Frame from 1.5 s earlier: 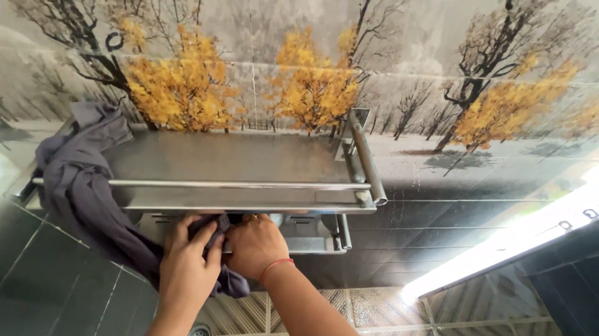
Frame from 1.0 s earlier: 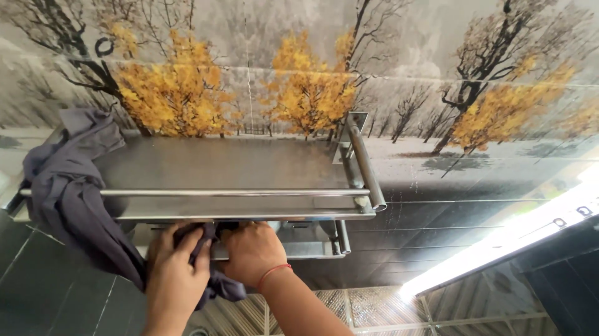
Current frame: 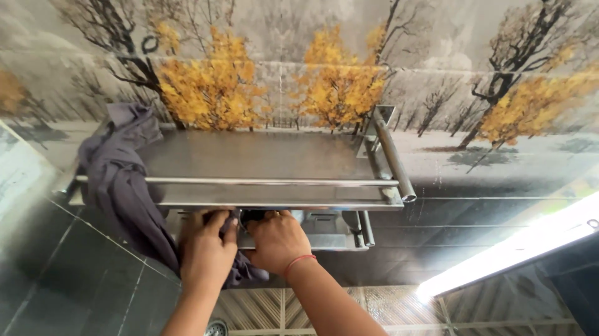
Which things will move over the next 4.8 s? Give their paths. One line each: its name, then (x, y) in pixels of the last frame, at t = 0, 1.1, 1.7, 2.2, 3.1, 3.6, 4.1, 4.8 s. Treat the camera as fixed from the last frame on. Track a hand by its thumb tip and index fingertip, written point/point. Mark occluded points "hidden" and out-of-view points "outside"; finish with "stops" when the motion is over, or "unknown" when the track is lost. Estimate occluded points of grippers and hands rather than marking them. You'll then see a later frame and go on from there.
purple-gray cloth: (131, 207) (129, 207) (123, 204) (135, 205) (137, 206) (128, 207) (119, 212) (130, 213)
left hand: (235, 222)/(228, 212) (253, 212)/(243, 207) (236, 198)/(225, 195) (230, 211)/(225, 205) (204, 205)/(200, 199) (192, 220)/(194, 206) (174, 233)/(180, 217) (191, 238)/(194, 221)
right hand: (250, 251)/(256, 234) (251, 254)/(259, 240) (245, 256)/(252, 232) (236, 256)/(242, 197) (213, 245)/(214, 209) (212, 255)/(218, 214) (221, 265)/(205, 220) (207, 260)/(201, 209)

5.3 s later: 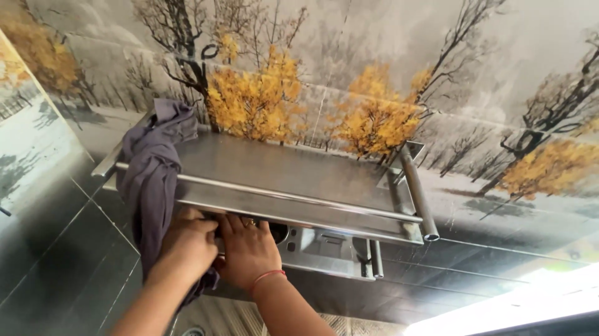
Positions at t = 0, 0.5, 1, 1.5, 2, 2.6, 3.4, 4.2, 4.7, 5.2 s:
purple-gray cloth: (153, 201) (147, 205) (152, 202) (162, 211) (143, 209) (145, 204) (153, 213) (164, 216) (165, 216) (161, 221)
left hand: (209, 235)/(212, 227) (199, 226)/(204, 218) (205, 236)/(209, 224) (202, 230)/(206, 222) (226, 199)/(222, 193) (256, 222)/(244, 204) (256, 256)/(258, 247) (267, 257)/(267, 245) (275, 253)/(268, 245) (265, 261)/(262, 250)
right hand: (216, 260)/(225, 211) (218, 264)/(224, 218) (220, 263)/(223, 214) (220, 269)/(226, 219) (269, 266)/(284, 236) (265, 265)/(281, 229) (271, 268)/(276, 231) (273, 271)/(276, 231) (275, 277)/(278, 222) (276, 278)/(280, 238)

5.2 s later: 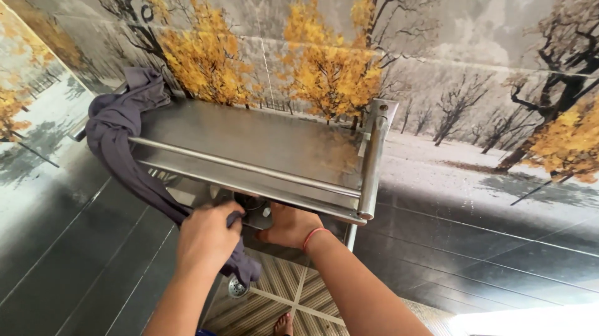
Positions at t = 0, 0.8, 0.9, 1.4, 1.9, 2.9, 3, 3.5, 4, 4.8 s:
purple-gray cloth: (133, 174) (132, 174) (132, 176) (129, 175) (138, 178) (138, 180) (138, 184) (135, 180) (138, 183) (142, 183)
left hand: (239, 220)/(239, 209) (256, 210)/(242, 189) (260, 209)/(244, 184) (272, 216)/(271, 204) (267, 214)/(266, 204) (300, 191)/(293, 179) (296, 200)/(292, 189) (309, 222)/(306, 207) (314, 226)/(314, 214) (380, 205)/(377, 191)
right hand: (254, 238)/(272, 200) (260, 235)/(268, 207) (263, 234)/(269, 209) (287, 248)/(282, 210) (300, 245)/(290, 208) (294, 252)/(295, 219) (297, 237)/(296, 213) (327, 209)/(317, 196) (325, 208)/(321, 201) (375, 152)/(349, 170)

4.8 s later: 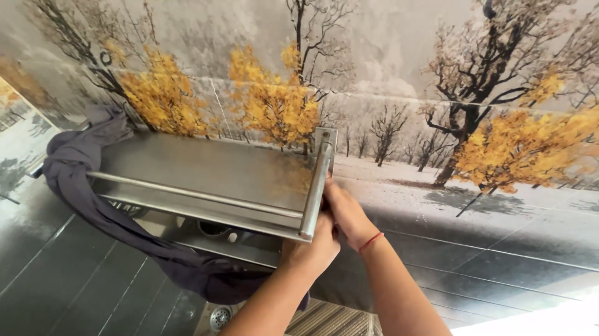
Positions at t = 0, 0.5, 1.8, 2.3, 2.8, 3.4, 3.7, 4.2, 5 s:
purple-gray cloth: (101, 215) (104, 213) (85, 189) (98, 190) (114, 191) (107, 191) (114, 192) (122, 193) (82, 185)
left hand: (335, 225)/(333, 212) (328, 252)/(323, 234) (164, 207)/(158, 205) (161, 204)/(157, 201) (198, 202)/(193, 190) (183, 221)/(189, 209) (186, 215)/(189, 206) (207, 192)/(207, 183) (165, 226)/(176, 196)
right hand: (328, 176)/(309, 193) (305, 221)/(304, 217) (223, 256)/(212, 213) (195, 247)/(198, 218) (191, 247)/(206, 215) (202, 251)/(216, 218) (204, 252)/(217, 217) (176, 246)/(199, 197) (200, 192)/(192, 193)

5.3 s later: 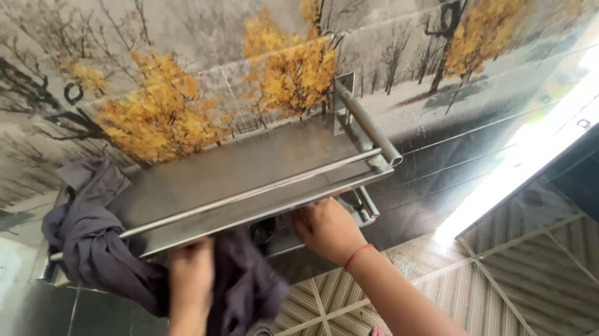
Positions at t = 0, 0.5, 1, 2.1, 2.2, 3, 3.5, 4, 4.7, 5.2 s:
purple-gray cloth: (117, 266) (115, 272) (134, 273) (213, 249) (210, 255) (145, 273) (122, 275) (106, 273) (111, 248) (114, 254)
left hand: (205, 233)/(200, 221) (291, 229)/(284, 204) (311, 217)/(299, 215) (347, 211)/(326, 195) (334, 219)/(311, 199) (349, 235)/(333, 210) (298, 257)/(288, 222) (232, 285)/(210, 247) (197, 234)/(181, 225) (200, 258)/(188, 242)
right hand: (296, 219)/(297, 209) (317, 221)/(311, 215) (322, 195)/(315, 191) (322, 192)/(314, 186) (321, 191)/(314, 185) (314, 217)/(311, 196) (312, 234)/(294, 203) (256, 250)/(229, 227) (206, 257)/(201, 236) (224, 275)/(223, 233)

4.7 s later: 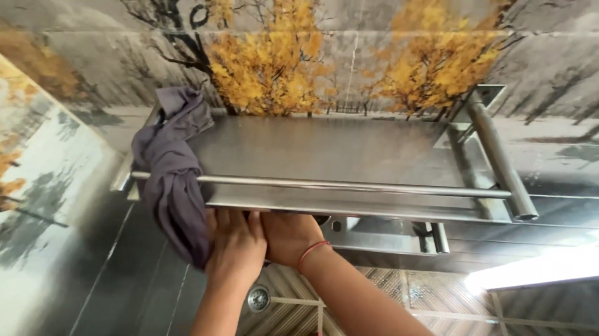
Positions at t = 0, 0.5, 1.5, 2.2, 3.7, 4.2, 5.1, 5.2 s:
purple-gray cloth: (176, 194) (177, 201) (173, 219) (175, 219) (331, 268) (348, 266) (348, 266) (372, 282)
left hand: (256, 211)/(242, 193) (252, 236)/(245, 214) (260, 225)/(251, 209) (351, 222)/(344, 205) (457, 203)/(457, 187) (452, 207)/(452, 190) (424, 171)/(399, 163) (426, 158)/(407, 153)
right hand: (255, 234)/(256, 210) (267, 261)/(279, 216) (301, 258)/(314, 215) (344, 260)/(352, 220) (480, 186)/(447, 185) (463, 201)/(455, 182) (453, 176)/(455, 183) (475, 157)/(469, 169)

